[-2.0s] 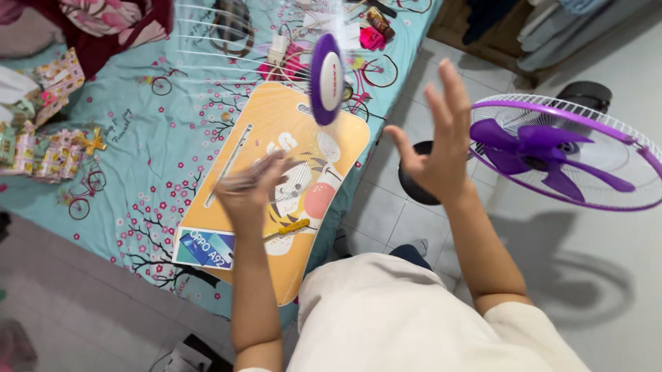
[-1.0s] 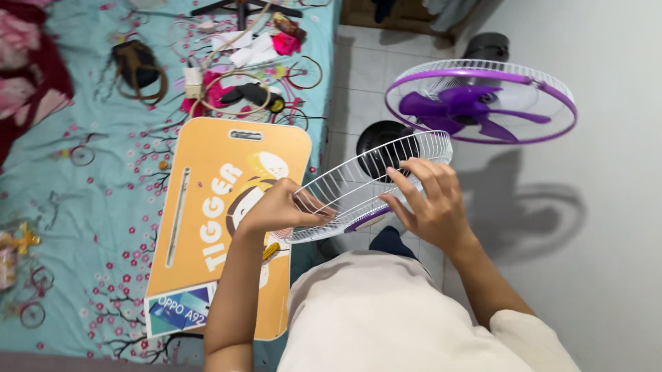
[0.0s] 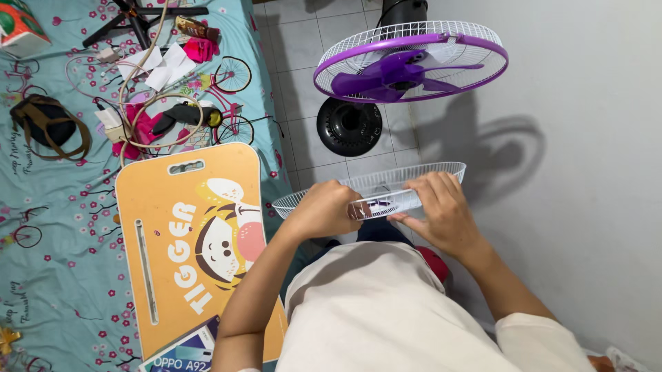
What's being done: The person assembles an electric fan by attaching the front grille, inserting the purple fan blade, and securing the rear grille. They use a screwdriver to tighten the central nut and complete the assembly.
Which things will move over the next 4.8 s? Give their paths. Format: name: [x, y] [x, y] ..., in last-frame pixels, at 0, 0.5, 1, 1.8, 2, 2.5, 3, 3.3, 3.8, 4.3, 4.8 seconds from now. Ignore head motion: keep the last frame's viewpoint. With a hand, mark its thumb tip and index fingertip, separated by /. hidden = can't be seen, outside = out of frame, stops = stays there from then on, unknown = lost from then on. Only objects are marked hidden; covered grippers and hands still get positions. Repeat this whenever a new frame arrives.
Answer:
white wire front fan grille with purple hub: [372, 194] [426, 154] [423, 130] [420, 124] [421, 124] [422, 121] [425, 114] [430, 111] [430, 107] [427, 103] [429, 99]
left hand: [359, 223]/[369, 213] [301, 152]/[297, 140] [313, 111]/[324, 110] [323, 105]/[339, 110] [326, 105]/[339, 110] [328, 105]/[338, 111] [335, 101]/[328, 91] [330, 96]/[333, 85] [329, 102]/[331, 92] [332, 100]/[331, 90] [332, 96]/[331, 90]
right hand: [388, 218]/[406, 184] [457, 190]/[483, 172] [479, 138]/[504, 119] [468, 126]/[493, 108] [469, 126]/[494, 107] [468, 120]/[495, 102] [469, 119]/[495, 101] [471, 119]/[499, 99] [472, 108]/[499, 90] [468, 101]/[496, 82] [467, 96]/[496, 63]

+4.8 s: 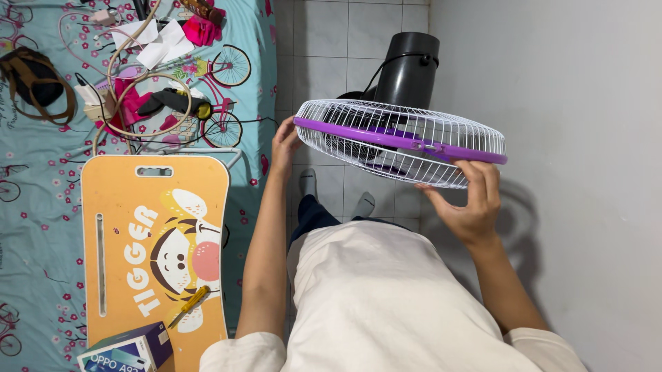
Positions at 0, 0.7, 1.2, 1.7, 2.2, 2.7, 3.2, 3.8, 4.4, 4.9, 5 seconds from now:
left hand: [297, 126]/[299, 116] [393, 180]/[381, 166] [393, 182]/[375, 168] [391, 181]/[375, 167] [390, 179]/[373, 164] [385, 175]/[364, 160] stops
right hand: [420, 184]/[455, 161] [415, 183]/[452, 158] [417, 186]/[450, 162] [428, 187]/[451, 162] [468, 178]/[497, 157] [475, 176]/[484, 151] [502, 170]/[500, 139] [442, 167]/[461, 137] [406, 157]/[418, 130] [405, 151]/[414, 125] [404, 149]/[414, 125]

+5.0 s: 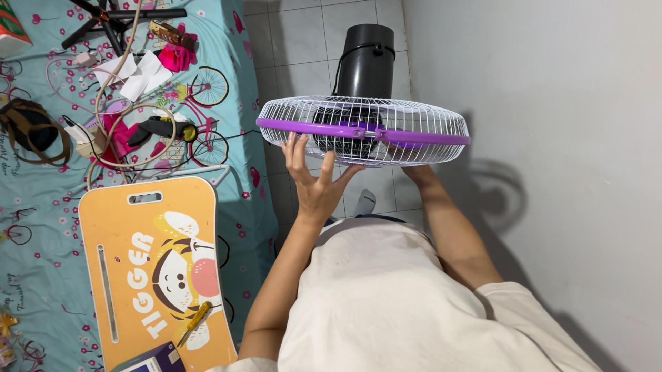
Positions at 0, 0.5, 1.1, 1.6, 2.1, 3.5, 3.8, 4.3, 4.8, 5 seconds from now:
left hand: [362, 167]/[335, 151] [365, 168]/[337, 154] [364, 170]/[335, 157] [364, 170]/[336, 159] [360, 171]/[332, 161] [362, 177]/[341, 165] [365, 177]/[344, 163] [367, 178]/[346, 161] stops
right hand: [384, 142]/[391, 117] [387, 136]/[398, 112] [392, 132]/[402, 110] [394, 134]/[403, 112] [397, 133]/[405, 112] [493, 129]/[505, 117] [425, 172]/[446, 145] [390, 182]/[393, 160] [392, 179]/[391, 158] [393, 174]/[391, 155]

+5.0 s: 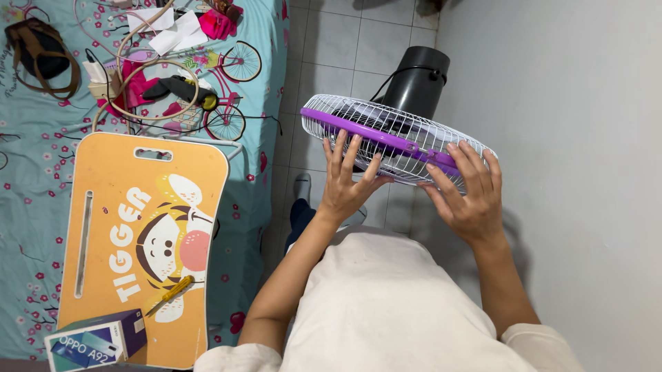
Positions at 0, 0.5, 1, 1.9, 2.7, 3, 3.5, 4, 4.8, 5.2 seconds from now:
white wire front fan grille with purple hub: [392, 156] [381, 155] [364, 163] [358, 164] [362, 154] [364, 150] [360, 151] [355, 156] stops
left hand: [393, 181]/[381, 157] [385, 179]/[376, 155] [305, 197]/[297, 186] [299, 164]/[320, 164] [312, 164]/[349, 160] [319, 160]/[358, 157] [320, 159]/[358, 159] [355, 185]/[297, 139] [376, 178]/[365, 127] [376, 177]/[377, 139]
right hand: [423, 184]/[430, 165] [421, 181]/[428, 163] [408, 179]/[418, 165] [399, 186]/[403, 171] [390, 197]/[394, 180] [392, 194]/[391, 184] [395, 180]/[415, 152] [397, 181]/[417, 154] [398, 175]/[408, 163] [390, 162]/[397, 156]

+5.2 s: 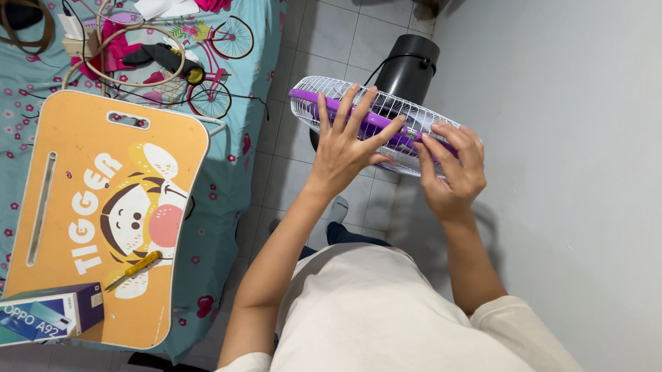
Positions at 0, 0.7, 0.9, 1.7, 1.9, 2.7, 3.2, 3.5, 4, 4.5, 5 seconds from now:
left hand: [391, 162]/[404, 119] [394, 163]/[404, 119] [391, 169]/[399, 120] [329, 146]/[345, 144] [333, 149]/[341, 145] [350, 150]/[334, 144] [394, 168]/[380, 120] [394, 168]/[380, 121] [390, 171]/[370, 121] [386, 174]/[346, 122] [385, 178]/[337, 132]
right hand: [414, 143]/[425, 136] [410, 171]/[420, 161] [405, 169]/[418, 157] [404, 178]/[421, 161] [403, 179]/[420, 161] [413, 168]/[429, 155] [410, 168]/[431, 152] [410, 167]/[428, 149] [406, 172]/[429, 149] [404, 174]/[428, 151] [402, 177]/[424, 154]

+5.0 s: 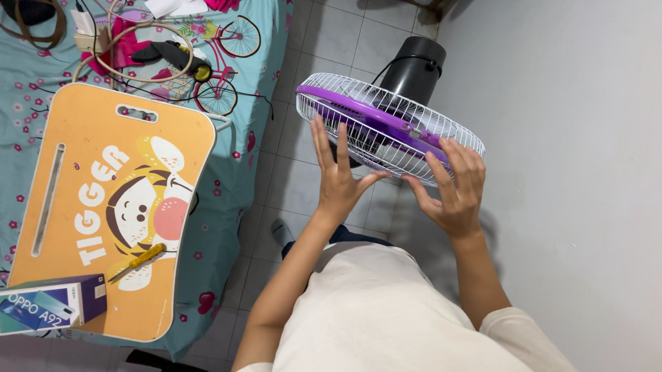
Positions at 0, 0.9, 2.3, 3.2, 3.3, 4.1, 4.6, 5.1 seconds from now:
white wire front fan grille with purple hub: [383, 141] [383, 144] [375, 147] [369, 168] [368, 172] [103, 243] outside outside
yellow-handled screwdriver: [141, 260] [141, 260] [141, 260] [141, 260] [141, 260] [141, 260] [141, 260] [149, 250]
left hand: [389, 177]/[342, 129] [387, 192]/[384, 167] [369, 174]/[330, 143] [359, 188]/[331, 161] [356, 190]/[328, 162] [123, 317]/[127, 283] outside outside
right hand: [406, 177]/[429, 153] [405, 175]/[403, 167] [398, 171]/[398, 158] [383, 196]/[389, 171] [381, 201]/[386, 176] [183, 311]/[168, 314] [146, 270]/[119, 259] [150, 256]/[130, 253]

